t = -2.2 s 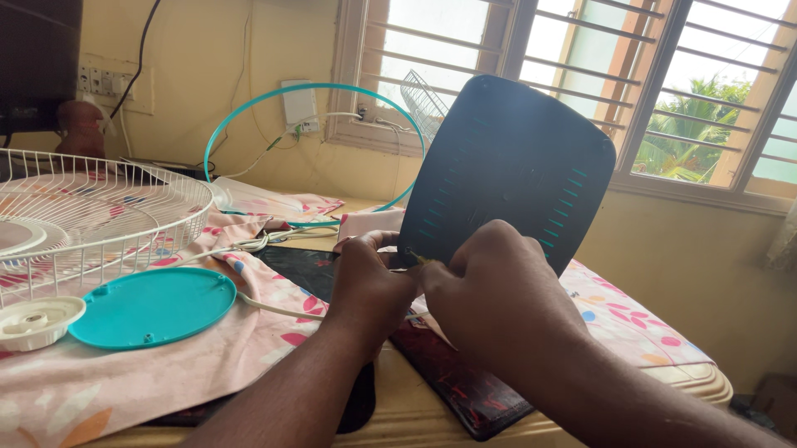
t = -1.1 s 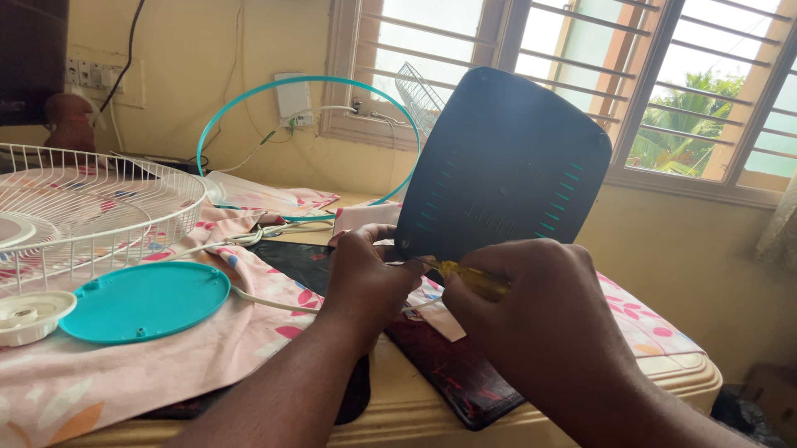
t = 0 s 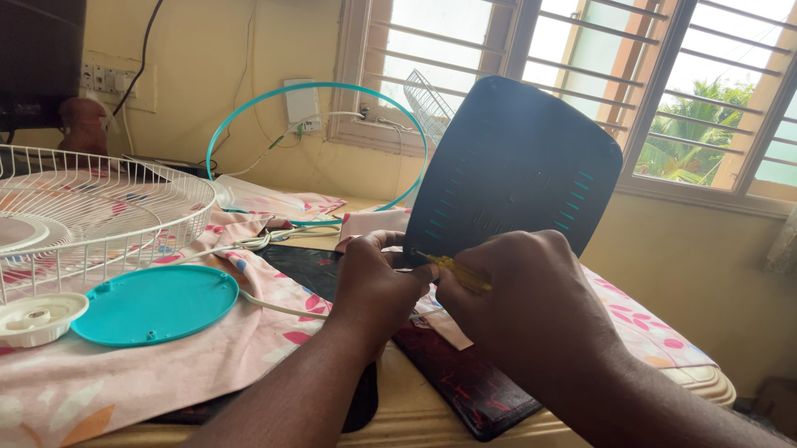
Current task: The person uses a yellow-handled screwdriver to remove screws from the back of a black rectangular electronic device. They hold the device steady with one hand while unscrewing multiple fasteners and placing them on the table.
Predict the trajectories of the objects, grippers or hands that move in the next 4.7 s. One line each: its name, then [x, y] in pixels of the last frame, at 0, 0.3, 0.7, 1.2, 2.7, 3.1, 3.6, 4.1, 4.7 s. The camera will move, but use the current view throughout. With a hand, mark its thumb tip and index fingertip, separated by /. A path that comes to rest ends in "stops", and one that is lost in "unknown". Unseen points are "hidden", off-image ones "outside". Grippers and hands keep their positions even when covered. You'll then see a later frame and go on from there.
yellow-handled screwdriver: [458, 270] [432, 264] [443, 269] [447, 269] [461, 281] [457, 282] [458, 275] [452, 264] [470, 280]
right hand: [443, 277]/[464, 292] [439, 272]/[464, 309] [463, 272]/[443, 289] [470, 284]/[442, 279] [438, 294]/[431, 267] [432, 292]/[424, 267] [430, 264]/[458, 297] [470, 246]/[455, 283] [490, 278]/[487, 305]

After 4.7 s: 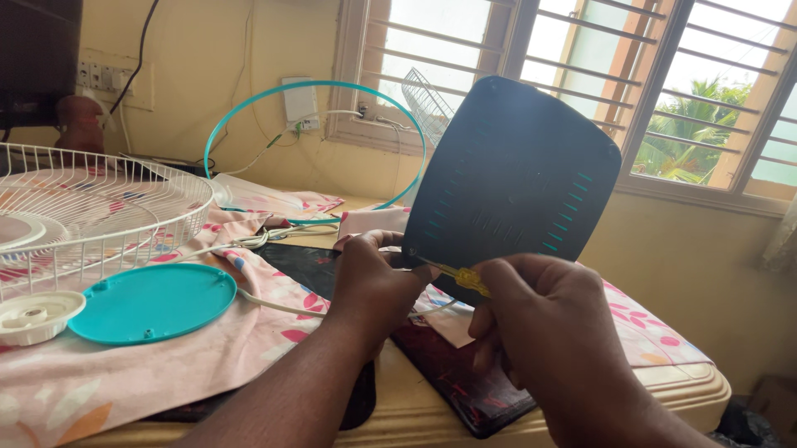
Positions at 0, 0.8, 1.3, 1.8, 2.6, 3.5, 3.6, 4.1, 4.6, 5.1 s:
yellow-handled screwdriver: [467, 279] [460, 274] [455, 286] [452, 283] [442, 274] [426, 282] [429, 284] [449, 305] [468, 291] [451, 299]
right hand: [487, 277]/[483, 304] [445, 298]/[455, 278] [442, 318]/[422, 280] [437, 315]/[420, 281] [417, 290]/[425, 286] [428, 292]/[425, 346] [424, 306]/[432, 324] [416, 288]/[430, 305] [441, 273]/[433, 260] [426, 272]/[440, 286]

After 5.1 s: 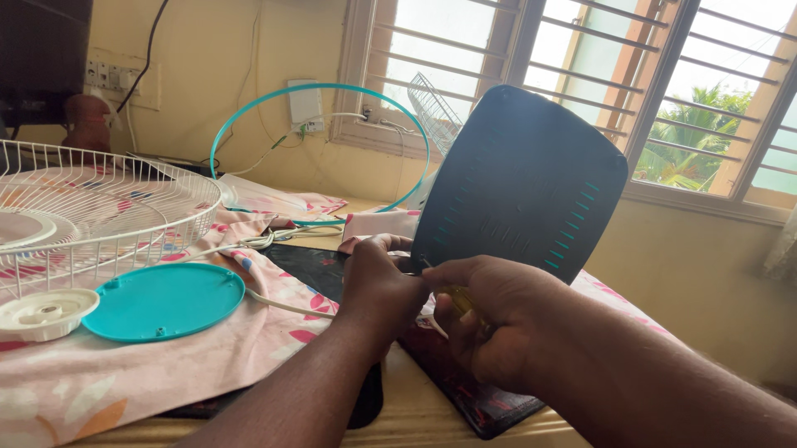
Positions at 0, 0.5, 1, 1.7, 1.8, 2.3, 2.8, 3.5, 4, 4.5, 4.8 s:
yellow-handled screwdriver: [458, 300] [453, 282] [464, 298] [462, 277] [483, 276] [446, 273] [463, 292] [467, 299] [467, 283] stops
right hand: [433, 273]/[448, 287] [461, 288]/[448, 287] [443, 274]/[439, 279] [474, 287]/[487, 284] [473, 283]/[481, 275] [452, 284]/[476, 292] [457, 274]/[453, 276] [495, 308]/[497, 312] [460, 294]/[458, 269] [451, 299]/[437, 276] [449, 297]/[434, 275]

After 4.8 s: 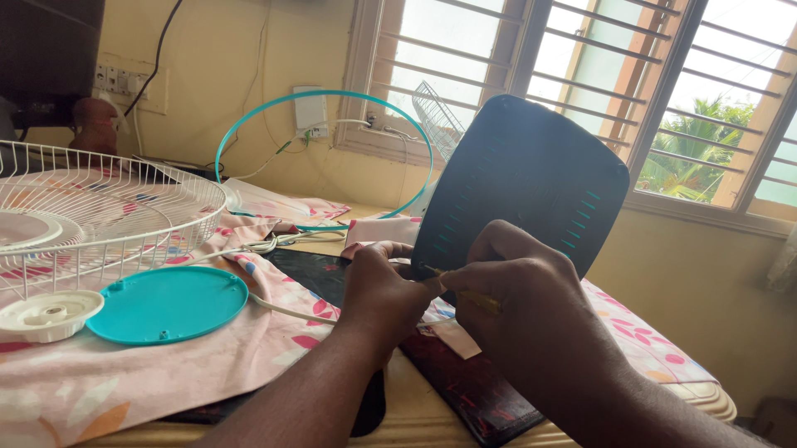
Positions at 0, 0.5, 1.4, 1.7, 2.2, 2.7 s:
yellow-handled screwdriver: [471, 295] [453, 284] [486, 286] [476, 285] [470, 288] [464, 283]
right hand: [455, 304]/[440, 281] [440, 279]/[466, 305] [485, 301]/[491, 288] [458, 304]/[461, 274] [456, 312]/[456, 282] [444, 284]/[475, 301]

